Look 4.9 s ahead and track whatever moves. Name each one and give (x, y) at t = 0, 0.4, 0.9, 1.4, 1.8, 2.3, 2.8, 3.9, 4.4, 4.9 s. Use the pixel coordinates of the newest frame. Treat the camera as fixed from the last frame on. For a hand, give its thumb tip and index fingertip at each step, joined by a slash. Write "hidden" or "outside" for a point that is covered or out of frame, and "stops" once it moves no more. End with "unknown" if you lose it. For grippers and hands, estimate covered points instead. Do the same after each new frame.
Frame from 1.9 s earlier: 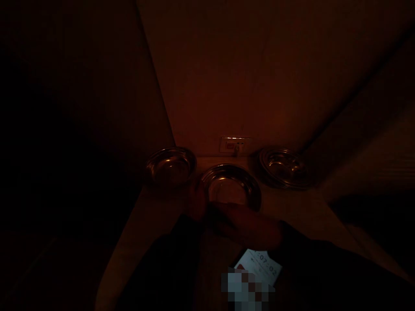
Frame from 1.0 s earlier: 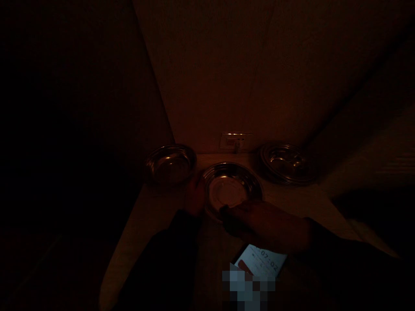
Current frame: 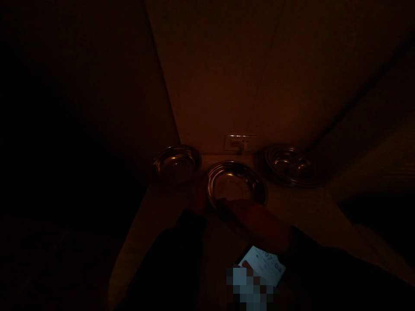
round stainless steel plate: (237, 189) (231, 188) (231, 188) (239, 194) (237, 192) (233, 193) (235, 196) (237, 198) hidden hidden
dark cleaning cloth: (227, 215) (218, 211) (220, 214) (238, 222) (227, 220) (223, 222) (220, 226) (223, 227) (234, 231) (224, 229)
left hand: (207, 173)/(215, 172) (206, 176)/(210, 172) (206, 175)/(209, 169) (213, 179)/(216, 176) (209, 181)/(213, 178) (205, 191)/(207, 187) (204, 186)/(209, 184) (206, 184)/(212, 183) unknown
right hand: (228, 220)/(218, 204) (219, 217)/(212, 204) (222, 217)/(217, 208) (244, 229)/(230, 213) (239, 228)/(223, 211) (233, 231)/(220, 214) (220, 227)/(216, 221) (228, 236)/(217, 220) (247, 239)/(228, 221) (229, 239)/(216, 221)

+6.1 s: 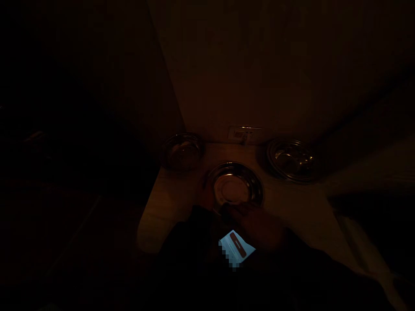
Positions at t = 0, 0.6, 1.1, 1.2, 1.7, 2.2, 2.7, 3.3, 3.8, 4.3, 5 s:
dark cleaning cloth: (228, 215) (231, 215) (219, 210) (219, 208) (219, 210) (225, 213) (221, 207) (231, 184) (228, 201) (236, 186) (228, 182)
right hand: (234, 223)/(224, 208) (238, 222)/(227, 207) (224, 215)/(217, 199) (222, 212)/(217, 197) (223, 217)/(216, 202) (230, 223)/(222, 208) (222, 206)/(211, 200) (231, 183)/(226, 176) (228, 210)/(216, 204) (238, 188)/(230, 182) (230, 185)/(222, 178)

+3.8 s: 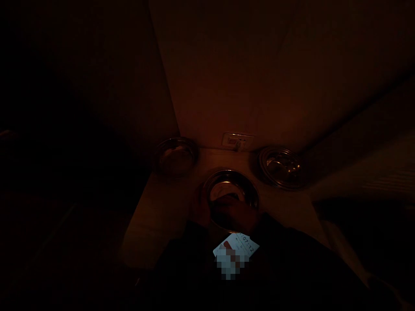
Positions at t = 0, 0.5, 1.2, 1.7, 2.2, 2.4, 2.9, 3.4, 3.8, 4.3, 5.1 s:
dark cleaning cloth: (222, 208) (231, 193) (222, 189) (215, 199) (221, 220) (222, 223) (225, 222) (225, 219) (220, 225) (227, 219) (218, 222)
right hand: (222, 218)/(210, 212) (233, 195)/(225, 189) (224, 192)/(217, 184) (215, 198)/(210, 189) (225, 225)/(214, 215) (227, 232)/(215, 217) (230, 232)/(215, 211) (230, 231)/(220, 205) (224, 232)/(215, 213) (234, 229)/(221, 217) (223, 227)/(213, 216)

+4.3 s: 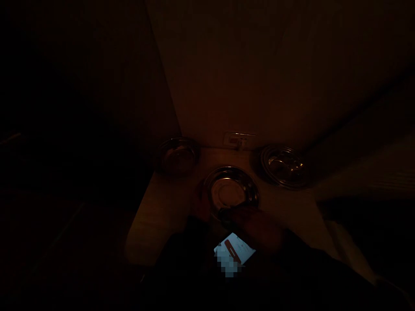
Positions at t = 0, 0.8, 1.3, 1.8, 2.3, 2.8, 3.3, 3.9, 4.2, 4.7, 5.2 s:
dark cleaning cloth: (228, 218) (218, 220) (230, 223) (217, 216) (228, 219) (219, 224) (217, 218) (222, 188) (221, 202) (221, 190) (221, 205)
right hand: (234, 227)/(222, 216) (223, 225)/(214, 214) (231, 230)/(221, 218) (216, 222)/(210, 210) (231, 229)/(219, 217) (221, 230)/(213, 217) (213, 218)/(209, 215) (221, 187)/(217, 184) (219, 213)/(209, 208) (223, 194)/(215, 186) (218, 217)/(210, 214)

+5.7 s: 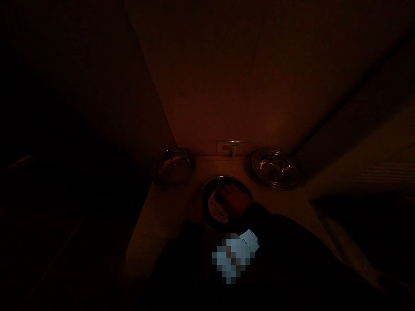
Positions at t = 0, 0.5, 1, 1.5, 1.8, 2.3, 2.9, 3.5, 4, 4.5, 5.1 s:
dark cleaning cloth: (222, 198) (224, 203) (220, 213) (217, 208) (216, 207) (219, 199) (223, 220) (227, 224) (234, 224) (238, 224) (236, 228)
right hand: (222, 200)/(216, 193) (225, 210)/(216, 203) (222, 219)/(212, 213) (223, 215)/(212, 209) (219, 217)/(209, 212) (220, 204)/(213, 196) (220, 229)/(213, 227) (221, 230)/(215, 232) (229, 244)/(221, 235) (239, 245)/(229, 236) (235, 246)/(225, 228)

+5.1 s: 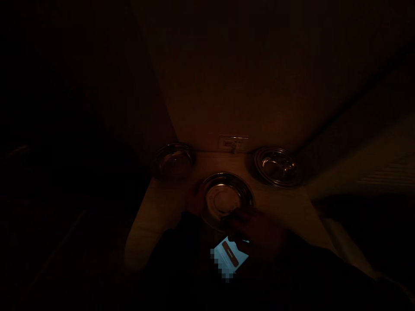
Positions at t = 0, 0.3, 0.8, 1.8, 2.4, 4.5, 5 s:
round stainless steel plate: (226, 200) (225, 200) (225, 199) (227, 199) (222, 184) (221, 190) (221, 191)
dark cleaning cloth: (235, 225) (227, 226) (232, 227) (230, 194) (250, 201) (216, 223) (221, 222)
left hand: (204, 182)/(207, 179) (205, 181)/(207, 178) (207, 178)/(209, 176) (204, 186)/(207, 181) (195, 174)/(198, 169) (196, 178)/(202, 175) (199, 178)/(203, 177)
right hand: (233, 243)/(224, 225) (237, 246)/(219, 223) (234, 242)/(222, 227) (231, 195)/(223, 184) (249, 210)/(247, 211) (221, 224)/(215, 214) (222, 226)/(219, 215)

